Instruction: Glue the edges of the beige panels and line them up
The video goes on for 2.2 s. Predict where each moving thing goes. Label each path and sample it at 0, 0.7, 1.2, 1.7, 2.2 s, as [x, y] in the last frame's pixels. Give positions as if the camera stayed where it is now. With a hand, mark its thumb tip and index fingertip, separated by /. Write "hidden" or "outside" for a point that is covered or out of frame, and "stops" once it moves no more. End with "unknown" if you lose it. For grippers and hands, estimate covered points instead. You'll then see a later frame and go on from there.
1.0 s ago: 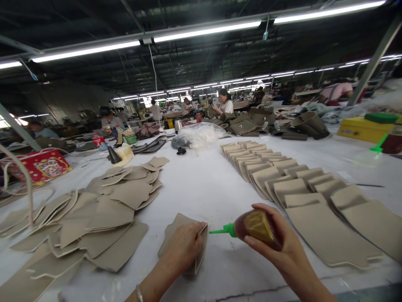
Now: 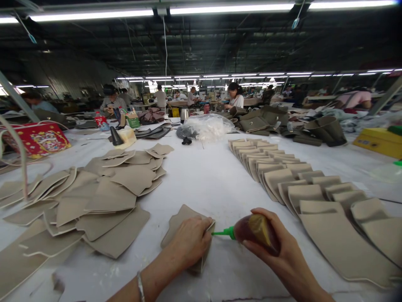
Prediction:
glue bottle with green nozzle: [254, 232] [255, 248] [256, 250] [260, 243] [258, 225]
left hand: [207, 231]/[213, 232] [205, 230]/[214, 220] stops
right hand: [246, 232]/[253, 211] [250, 245]/[253, 222] [253, 258]/[255, 232] [255, 247]/[259, 223] [254, 229]/[260, 210]

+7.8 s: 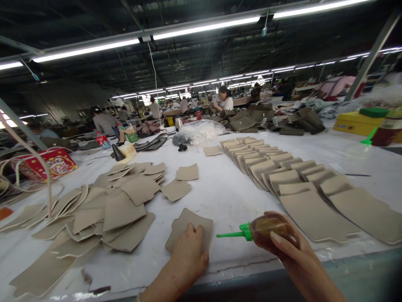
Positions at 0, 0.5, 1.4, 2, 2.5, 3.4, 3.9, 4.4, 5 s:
glue bottle with green nozzle: [270, 233] [262, 226] [237, 216] [237, 224] [240, 238] [242, 232] [242, 237] [239, 249] [240, 225]
beige panel: [190, 232] [185, 228] stops
left hand: [203, 252]/[203, 237] [197, 234]/[205, 223] [199, 233]/[209, 220] [199, 233]/[208, 218] stops
right hand: [270, 227]/[268, 214] [256, 227]/[261, 208] [231, 220]/[237, 202] [232, 224]/[238, 208] [234, 240]/[239, 219] [238, 236]/[243, 217] [239, 239]/[242, 218] [236, 250]/[240, 228] [236, 226]/[241, 211]

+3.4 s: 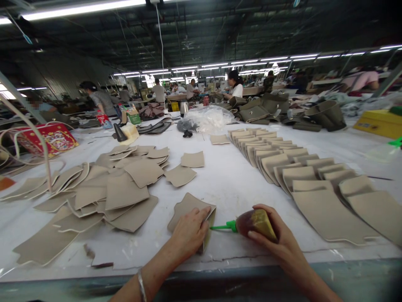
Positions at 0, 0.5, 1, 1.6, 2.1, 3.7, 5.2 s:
glue bottle with green nozzle: [254, 226] [255, 231] [253, 244] [252, 219] [251, 217] hidden [287, 215]
beige panel: [192, 217] [192, 218] [192, 218] [191, 217] [191, 215] [216, 172] [220, 140]
beige panel: [193, 159] [193, 159] [193, 159] [193, 159] [193, 159] [193, 159] [205, 204]
left hand: [205, 220]/[212, 208] [205, 221]/[213, 208] [205, 220]/[211, 208] [205, 220]/[213, 208] [204, 219]/[213, 209] [203, 166]/[198, 167] [221, 221]/[220, 213]
right hand: [251, 230]/[256, 211] [251, 233]/[255, 211] [249, 245]/[253, 222] [249, 220]/[254, 204] [250, 216]/[251, 205] unknown

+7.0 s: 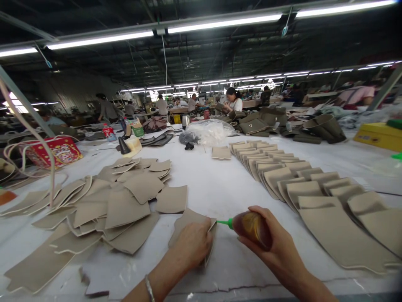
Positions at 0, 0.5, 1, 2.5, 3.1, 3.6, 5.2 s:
glue bottle with green nozzle: [251, 228] [252, 227] [255, 231] [258, 255] [256, 236] [258, 228] hidden
beige panel: [192, 231] [193, 231] [193, 232] [192, 233] [192, 233] [193, 233] [202, 215]
left hand: [208, 232]/[212, 228] [207, 234]/[220, 227] [207, 235]/[220, 224] [209, 234]/[214, 222] [208, 233]/[215, 222] [208, 232]/[216, 222] [194, 206]/[189, 211]
right hand: [243, 233]/[249, 212] [245, 229]/[252, 210] [248, 231]/[254, 213] [255, 260]/[256, 236] [253, 238]/[258, 220] [253, 227]/[259, 212] unknown

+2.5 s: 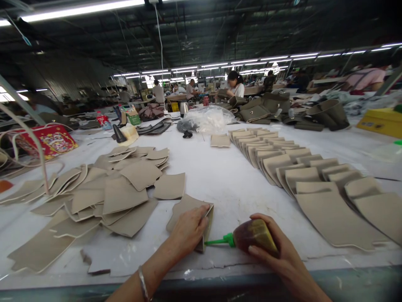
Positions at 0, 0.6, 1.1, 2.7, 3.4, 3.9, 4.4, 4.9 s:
glue bottle with green nozzle: [253, 237] [252, 220] [255, 212] hidden hidden hidden [290, 224] [286, 225]
beige panel: [190, 218] [190, 218] [190, 218] [198, 202] [221, 142] stops
beige panel: [170, 186] [170, 186] [170, 186] [170, 186] [170, 186] [168, 187] [185, 217] [185, 216]
left hand: [206, 219]/[212, 207] [205, 218]/[213, 207] [205, 217]/[213, 208] [191, 193]/[186, 198] [225, 139]/[224, 142] [195, 182]/[189, 174] [198, 232]/[195, 220] [197, 235]/[195, 227]
right hand: [251, 242]/[252, 220] [249, 221]/[255, 205] [250, 211]/[256, 197] unknown

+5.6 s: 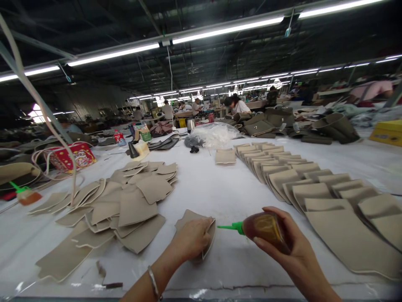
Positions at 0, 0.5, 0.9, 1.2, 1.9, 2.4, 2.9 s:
glue bottle with green nozzle: [264, 231] [243, 224] [247, 219] [247, 220] [248, 240] stops
right hand: [257, 233]/[265, 211] [235, 230]/[239, 209] [240, 222]/[246, 205] [241, 222]/[247, 206] [242, 239]/[246, 220] [245, 244]/[248, 225] [247, 242]/[250, 223]

